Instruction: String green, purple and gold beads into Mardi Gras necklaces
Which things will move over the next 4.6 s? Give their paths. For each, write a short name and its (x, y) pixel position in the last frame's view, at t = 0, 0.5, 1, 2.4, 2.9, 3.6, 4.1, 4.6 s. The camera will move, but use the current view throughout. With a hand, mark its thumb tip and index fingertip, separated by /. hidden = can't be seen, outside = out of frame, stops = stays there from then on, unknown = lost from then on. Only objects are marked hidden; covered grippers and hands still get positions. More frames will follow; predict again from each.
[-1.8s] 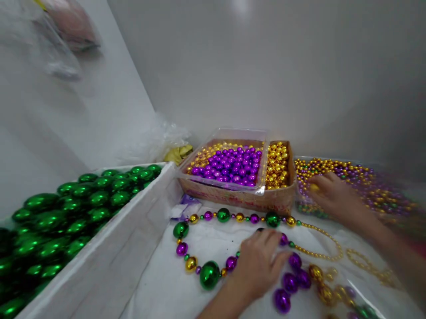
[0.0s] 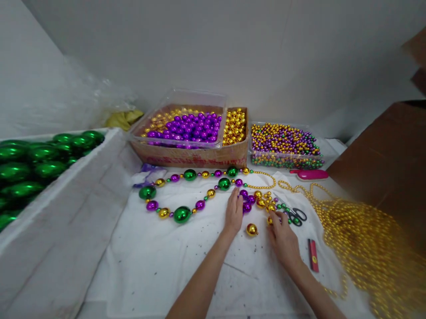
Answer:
handful of large green beads: hidden hidden hidden hidden outside (230, 215) (242, 207) (248, 207)
handful of large green beads: hidden hidden hidden hidden hidden (186, 241) (229, 212) (233, 209)
left hand: (239, 199)/(238, 189) (248, 216)/(242, 202) outside unknown
right hand: (273, 228)/(270, 214) (264, 228)/(256, 215) (198, 241)/(192, 235) outside outside (227, 221)/(230, 209) (247, 213)/(248, 202) (333, 267)/(323, 259)

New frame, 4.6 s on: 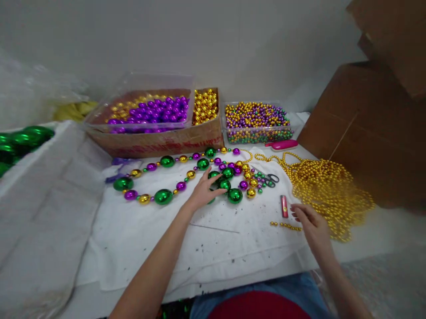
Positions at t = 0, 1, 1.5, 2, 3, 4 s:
long beading needle: (214, 228) (275, 191) (318, 166) (349, 169) (293, 206) (267, 229)
left hand: (225, 189)/(222, 175) (212, 219)/(212, 202) unknown
right hand: (297, 209)/(291, 207) (284, 216)/(286, 220) (330, 210)/(327, 207) (348, 219)/(345, 217) (301, 223)/(295, 225) (291, 256)/(282, 251)

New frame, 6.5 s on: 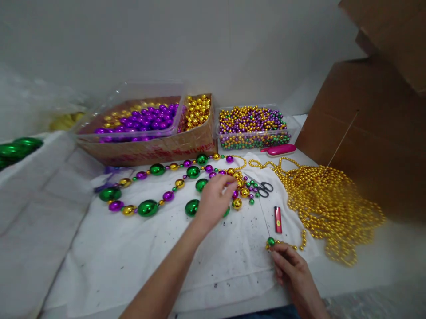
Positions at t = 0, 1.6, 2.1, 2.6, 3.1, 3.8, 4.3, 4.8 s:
long beading needle: (265, 222) hidden hidden (261, 251) (244, 229) (269, 218) (274, 222) (270, 222)
small green bead: (271, 242) hidden hidden (268, 264) (252, 257) stops
large gold bead: (237, 204) (231, 220) (233, 230) (239, 242) (252, 248) (259, 274) stops
left hand: (241, 191)/(241, 188) (228, 218)/(225, 201) (238, 233)/(234, 211) (248, 244)/(244, 227) (233, 210)/(238, 209) (252, 206)/(257, 201) (253, 212)/(257, 207) (251, 195)/(257, 194)

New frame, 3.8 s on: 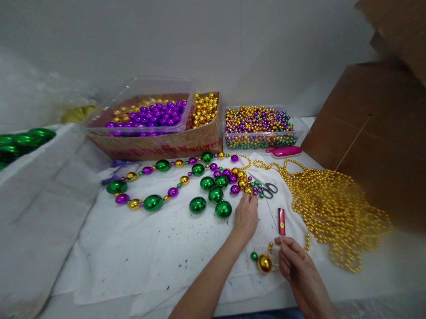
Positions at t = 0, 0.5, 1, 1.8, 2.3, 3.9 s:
long beading needle: (273, 219) (277, 223) (273, 223) (264, 239) (258, 238) (262, 240)
small purple bead: hidden hidden hidden (240, 205) (240, 206) (251, 218)
left hand: (255, 206)/(260, 201) (256, 212)/(260, 207) (255, 195)/(261, 195) (239, 206)/(238, 200) (238, 207)/(237, 201) (241, 211)/(249, 210)
right hand: (283, 243)/(275, 241) (287, 251)/(278, 246) (286, 253)/(275, 248) (281, 272)/(273, 267) (278, 275)/(272, 272) (273, 262)/(268, 267)

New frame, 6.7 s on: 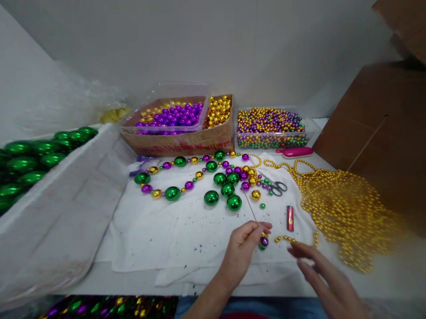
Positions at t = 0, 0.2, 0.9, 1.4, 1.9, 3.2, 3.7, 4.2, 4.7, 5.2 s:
long beading needle: (252, 209) (242, 219) (255, 210) (247, 231) (241, 242) hidden hidden (242, 231) (196, 173) (183, 101)
large gold bead: (273, 268) (273, 268) (273, 268) (273, 268) (273, 268) (273, 268) (273, 268) (273, 268) (273, 268) (264, 260)
small purple bead: (264, 241) (268, 248) (283, 274) (283, 274) (283, 274) (283, 274) (283, 274) (283, 274) (283, 274) (263, 266)
large green bead: (234, 203) (234, 203) (232, 210) (218, 217) (214, 213) (231, 220) (230, 219) (227, 218) (243, 203) (256, 211)
left hand: (260, 226)/(269, 233) (246, 222)/(256, 226) (239, 214)/(230, 199) (226, 224)/(217, 204) (211, 214)/(210, 202) (229, 230)/(223, 208) (228, 232)/(218, 209) (224, 223)/(213, 203) (207, 179)/(213, 181) (217, 175)/(227, 161)

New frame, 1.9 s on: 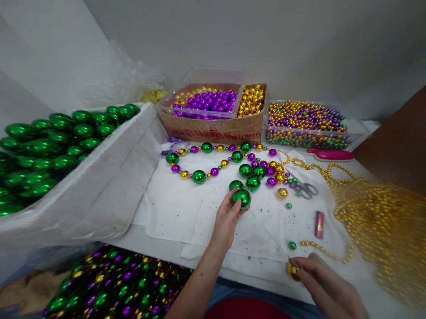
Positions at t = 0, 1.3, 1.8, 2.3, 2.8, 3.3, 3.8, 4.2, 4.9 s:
long beading needle: (270, 235) hidden hidden (269, 224) (242, 156) (271, 65) (312, 165) (325, 194) (320, 191)
large gold bead: (294, 269) (294, 269) (294, 269) (294, 269) (294, 269) (287, 259) (278, 248) (276, 242) (276, 242)
small purple bead: (311, 277) (311, 277) (311, 277) (311, 277) (311, 277) (290, 263) (271, 251) (266, 241) (266, 241)
large green bead: (241, 200) (261, 210) (259, 210) (255, 208) (281, 196) (307, 206) (265, 239) (262, 227) (262, 227)
strand of small gold beads: (324, 251) (324, 251) (324, 251) (324, 251) (324, 251) (324, 251) (314, 233) (310, 235) (310, 235)
left hand: (241, 201)/(238, 189) (263, 220)/(256, 197) (262, 222)/(252, 197) (257, 212)/(244, 191) (253, 164)/(257, 167) (282, 158)/(288, 146) (272, 221)/(273, 228) (285, 179)/(287, 182) (294, 174)/(297, 175)

